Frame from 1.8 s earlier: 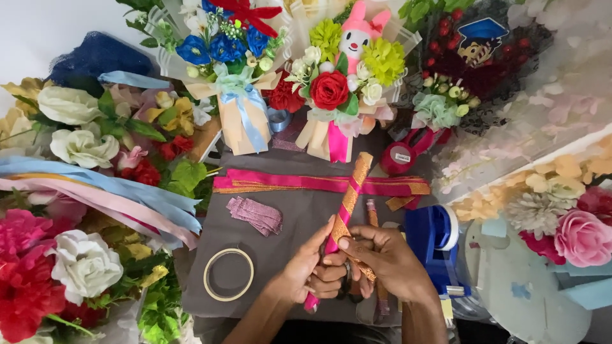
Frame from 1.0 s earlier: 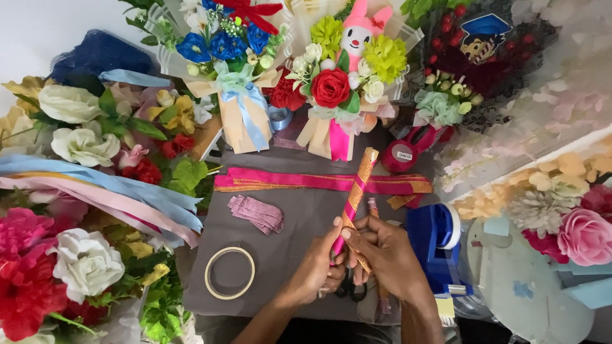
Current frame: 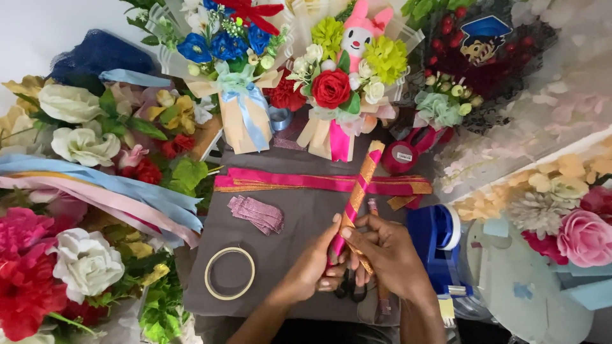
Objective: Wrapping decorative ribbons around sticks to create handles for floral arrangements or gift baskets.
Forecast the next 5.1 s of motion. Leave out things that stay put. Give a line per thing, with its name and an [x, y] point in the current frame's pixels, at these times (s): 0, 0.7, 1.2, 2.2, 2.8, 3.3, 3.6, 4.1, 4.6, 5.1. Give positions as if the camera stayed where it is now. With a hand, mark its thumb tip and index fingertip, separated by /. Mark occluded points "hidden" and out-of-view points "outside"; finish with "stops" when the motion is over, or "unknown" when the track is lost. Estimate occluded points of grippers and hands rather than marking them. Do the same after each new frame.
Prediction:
stick wrapped in pink and gold ribbon: [349, 216] [338, 210] [345, 215] [341, 203] [352, 206] [347, 193] [339, 197] [350, 199] [353, 199] [342, 189]
left hand: [337, 214]/[339, 260] [325, 210]/[324, 256] [329, 220]/[325, 265] [326, 210]/[326, 255] [336, 215]/[339, 261] [330, 211]/[330, 252] [323, 207]/[324, 250] [331, 218]/[325, 262] [335, 216]/[335, 257] [325, 206]/[323, 249]
right hand: [345, 232]/[343, 242] [339, 238]/[345, 251] [342, 243]/[332, 247] [339, 237]/[342, 248] [343, 234]/[341, 242] [340, 233]/[344, 245] [341, 235]/[347, 247] [341, 244]/[333, 245] [342, 233]/[346, 243] [337, 237]/[339, 245]

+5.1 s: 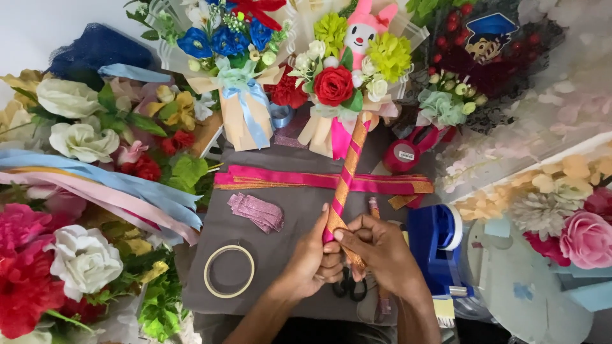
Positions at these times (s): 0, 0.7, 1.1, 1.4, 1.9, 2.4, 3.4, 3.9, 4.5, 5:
stick wrapped in pink and gold ribbon: [343, 188] [359, 192] [355, 191] [343, 186] [353, 190] [353, 190] [346, 192] [320, 195] [300, 202] [288, 221]
left hand: [326, 205]/[323, 249] [337, 212]/[340, 255] [334, 214]/[334, 254] [323, 207]/[328, 251] [331, 214]/[331, 257] [331, 219]/[343, 263] [343, 232]/[346, 249] [338, 240]/[338, 245] [338, 243]/[339, 247] [350, 264]/[348, 261]
right hand: [338, 236]/[340, 245] [345, 231]/[345, 238] [341, 233]/[341, 236] [339, 234]/[342, 243] [341, 241]/[335, 242] [340, 235]/[341, 241] [345, 251]/[345, 257] [360, 247]/[354, 243] [347, 249]/[351, 254] [348, 264]/[351, 264]

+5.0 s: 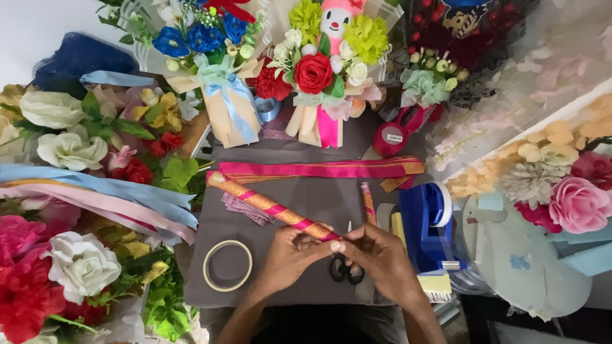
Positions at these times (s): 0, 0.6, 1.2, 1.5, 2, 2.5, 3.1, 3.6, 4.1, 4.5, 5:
stick wrapped in pink and gold ribbon: [275, 210] [275, 221] [282, 226] [287, 226] [281, 226] [281, 226] [275, 232] [262, 248] [258, 336] [243, 313] [236, 302]
left hand: [339, 246]/[337, 244] [335, 241]/[330, 232] [350, 248]/[343, 239] [352, 249]/[345, 239] [355, 248]/[348, 240] [354, 249]/[347, 243] [350, 259]/[338, 245] [336, 263]/[326, 253] [275, 270]/[320, 292] [247, 272]/[269, 283] [236, 262]/[262, 272]
right hand: [338, 247]/[342, 247] [385, 293]/[385, 285] [454, 301]/[447, 303] [453, 297]/[451, 307] [386, 275]/[384, 280] [359, 254]/[360, 259] [351, 255]/[345, 252] [341, 258]/[333, 259] [311, 287]/[307, 280] [249, 196]/[252, 185] [241, 196]/[246, 195]

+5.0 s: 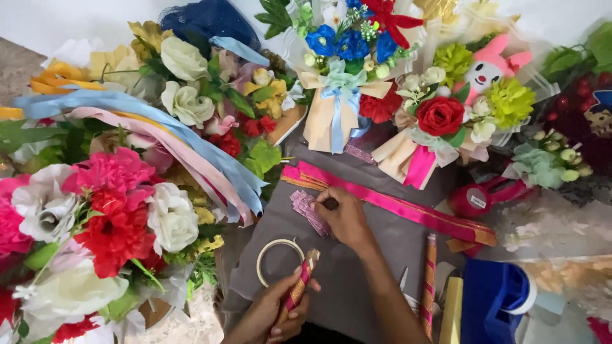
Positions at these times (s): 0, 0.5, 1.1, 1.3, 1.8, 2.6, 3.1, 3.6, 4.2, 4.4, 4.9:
stick wrapped in pink and gold ribbon: [287, 311] [310, 293] [365, 303] [368, 307] [365, 302] [358, 290] [369, 299] [372, 306] [376, 310] [372, 307] [366, 308]
short pink glitter ribbon strip: [314, 207] [363, 227] [432, 287] [434, 293] [447, 311] [431, 286] [438, 298] [446, 308] [465, 330] [457, 330] [451, 331]
left hand: [297, 269]/[320, 290] [325, 243]/[345, 268] [419, 266]/[410, 291] [427, 276]/[413, 298] [447, 303]/[410, 313] [427, 284]/[407, 305] [434, 294]/[407, 315] [440, 305]/[415, 325] [457, 325]/[416, 330] [457, 325]/[420, 334] [459, 333]/[410, 332]
right hand: [314, 204]/[319, 205] [368, 227]/[367, 222] [443, 278]/[444, 261] [445, 282]/[444, 267] [447, 292]/[447, 279] outside outside outside [478, 330]/[476, 334] [461, 326]/[469, 340] [443, 331]/[466, 329]

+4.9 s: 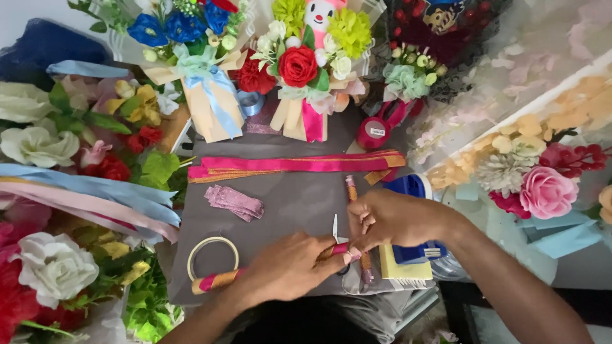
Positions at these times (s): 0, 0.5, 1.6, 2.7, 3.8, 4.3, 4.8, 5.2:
stick wrapped in pink and gold ribbon: [274, 267] [273, 267] [286, 271] [291, 274] [288, 278] [290, 275] [293, 278] [293, 280]
short pink glitter ribbon strip: [352, 254] [348, 248] [322, 213] [323, 215] [319, 215] stops
left hand: [354, 254]/[323, 271] [344, 250]/[318, 265] [311, 201]/[304, 243] [318, 212]/[315, 247] [311, 205]/[308, 249] [305, 204]/[305, 239] [303, 207]/[304, 245] [307, 212]/[302, 247]
right hand: [346, 257]/[364, 247] [346, 246]/[341, 239] [332, 218]/[336, 231] [322, 217]/[315, 216] [322, 218]/[311, 209] [324, 220]/[325, 224] [324, 218]/[322, 223] [323, 224]/[316, 201]

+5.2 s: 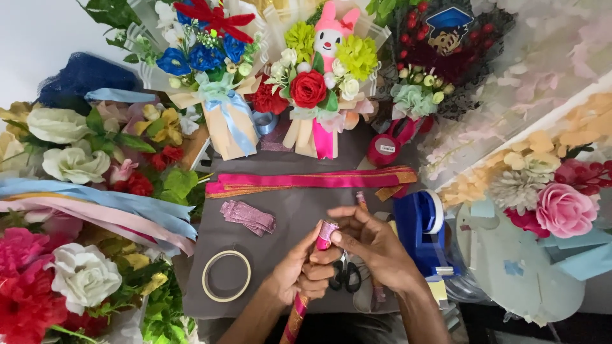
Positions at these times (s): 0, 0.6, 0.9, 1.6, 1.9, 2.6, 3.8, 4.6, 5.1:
stick wrapped in pink and gold ribbon: [304, 293] [305, 305] [310, 319] [320, 317] [319, 319] [326, 312] [319, 307] [318, 308] [286, 266]
short pink glitter ribbon strip: [328, 231] [344, 246] [353, 266] [358, 263] [361, 263] [363, 250] [358, 246] [355, 249] [263, 200]
left hand: [318, 226]/[314, 260] [339, 251]/[346, 274] [350, 266]/[347, 291] [355, 265]/[349, 293] [358, 265]/[353, 291] [364, 257]/[356, 279] [356, 254]/[355, 279] [353, 243]/[350, 281] [240, 204]/[280, 220]
right hand: [334, 238]/[327, 215] [343, 254]/[348, 247] [361, 271]/[360, 268] [442, 306]/[435, 306] [443, 307]/[437, 307] [382, 279]/[385, 284] [363, 251]/[367, 262] [357, 251]/[349, 249] [324, 297]/[304, 304]

